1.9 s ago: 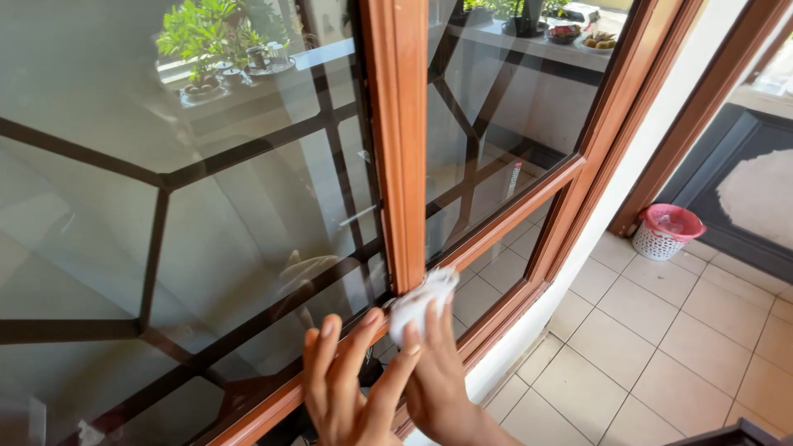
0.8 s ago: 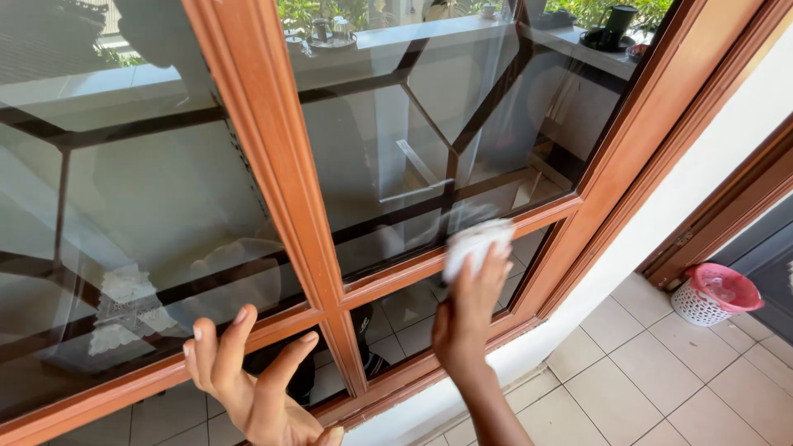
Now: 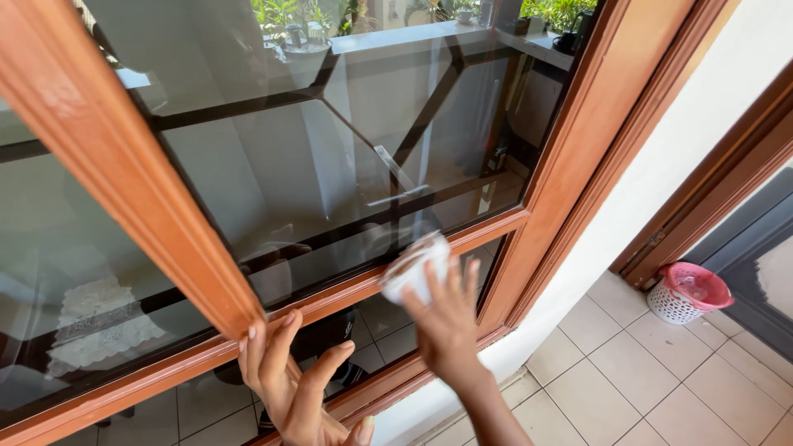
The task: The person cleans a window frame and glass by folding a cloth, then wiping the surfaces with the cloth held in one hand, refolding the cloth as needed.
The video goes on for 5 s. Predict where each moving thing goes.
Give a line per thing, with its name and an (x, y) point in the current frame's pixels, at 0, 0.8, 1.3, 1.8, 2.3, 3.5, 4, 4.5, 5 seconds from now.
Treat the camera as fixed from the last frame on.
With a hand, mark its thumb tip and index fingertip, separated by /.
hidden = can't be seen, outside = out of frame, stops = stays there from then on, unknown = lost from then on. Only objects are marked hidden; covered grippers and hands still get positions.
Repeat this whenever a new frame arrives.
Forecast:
white cleaning cloth: (416, 269) (446, 244) (409, 354) (368, 380) (387, 371) (369, 390) (354, 441) outside outside
left hand: (367, 410)/(348, 344) (372, 386)/(365, 356) (382, 390)/(372, 357) (346, 365)/(358, 353) (374, 395)/(383, 369) (343, 385)/(331, 346) (350, 443)/(328, 405) (297, 420)/(298, 412) (281, 394)/(315, 382)
right hand: (431, 301)/(408, 277) (460, 287)/(443, 246) (447, 374)/(416, 313) (424, 366)/(413, 338) (407, 376)/(413, 346) (376, 436)/(404, 362) (379, 419)/(376, 352) (370, 435)/(365, 427) (321, 425)/(333, 387)

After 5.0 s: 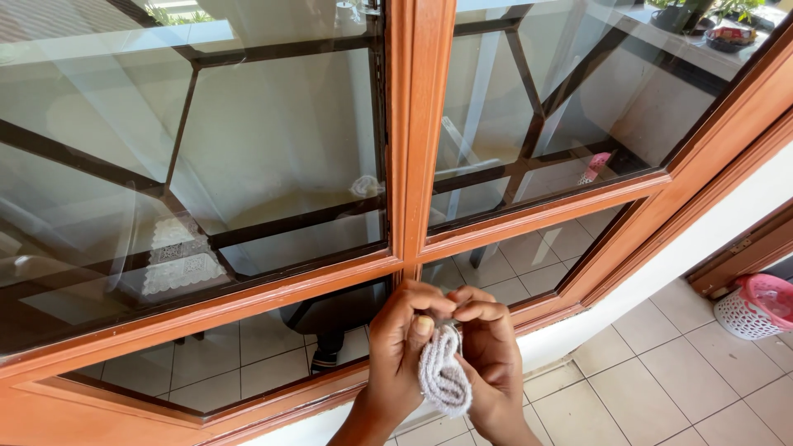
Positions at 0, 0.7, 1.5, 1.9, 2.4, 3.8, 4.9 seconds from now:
white cleaning cloth: (445, 372) (474, 331) outside outside outside outside (573, 63)
left hand: (430, 315)/(447, 312) (476, 330)/(455, 321) (521, 275)/(489, 195) (553, 273)/(503, 180) (562, 264)/(509, 185) (545, 266)/(487, 190) (524, 278)/(475, 206)
right hand: (445, 353)/(456, 321) (486, 332)/(506, 308) outside (559, 65)/(522, 50) outside outside (576, 94)/(591, 122)

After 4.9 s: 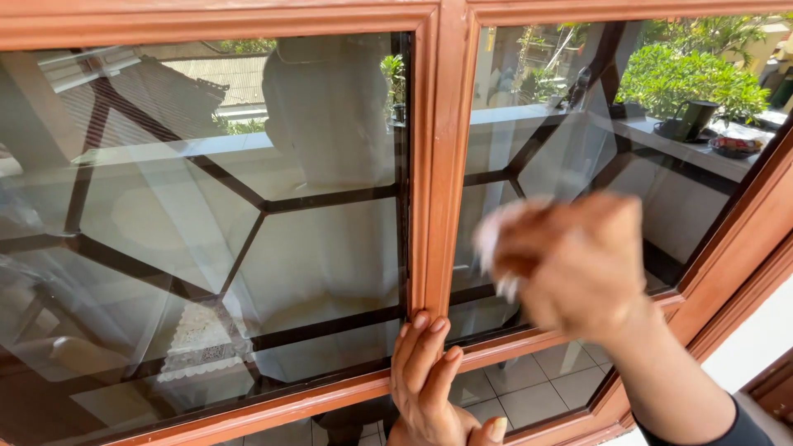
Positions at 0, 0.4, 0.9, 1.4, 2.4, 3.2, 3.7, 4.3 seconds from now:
white cleaning cloth: (508, 245) (528, 302) (551, 309) (570, 320) (521, 322) (547, 255) (549, 224) (707, 122)
left hand: (496, 417)/(451, 346) (486, 428)/(448, 360) (488, 413)/(452, 353) (493, 412)/(459, 355) (500, 427)/(469, 367) (504, 420)/(472, 366) (507, 418)/(475, 365) (514, 414)/(484, 363)
right hand: (514, 267)/(528, 288) (493, 309)/(495, 325) (551, 319)/(537, 319) (563, 344)/(559, 314) (503, 344)/(472, 333) (494, 304)/(511, 240) (489, 318)/(515, 211) (658, 171)/(710, 107)

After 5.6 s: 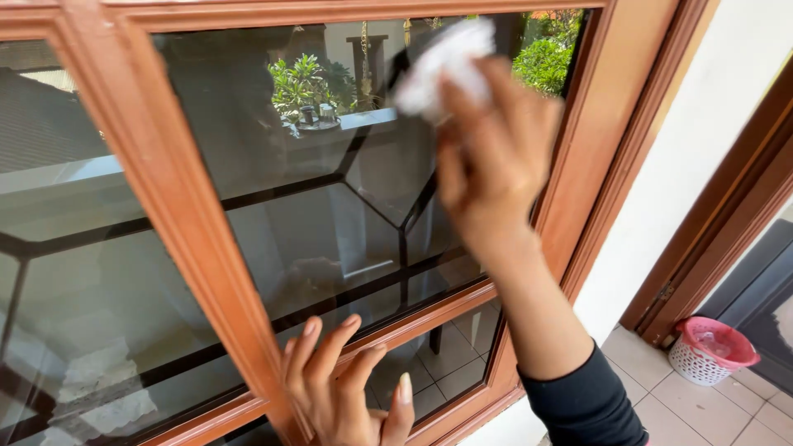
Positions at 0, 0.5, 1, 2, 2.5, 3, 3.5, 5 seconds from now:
white cleaning cloth: (446, 71) (443, 59) (471, 232) (403, 201) (376, 236) (387, 208) (409, 197) (471, 290)
left hand: (402, 374)/(378, 343) (408, 319)/(381, 290) (375, 354)/(347, 327) (361, 346)/(343, 326) (368, 347)/(354, 327) (376, 350)/(363, 329) (373, 350)/(354, 326) (382, 348)/(362, 323)
right hand: (456, 117)/(450, 79) (449, 102)/(445, 61) (458, 253)/(468, 229) (410, 239)/(380, 221) (377, 280)/(347, 261) (399, 246)/(365, 231) (432, 234)/(396, 216) (466, 315)/(464, 297)

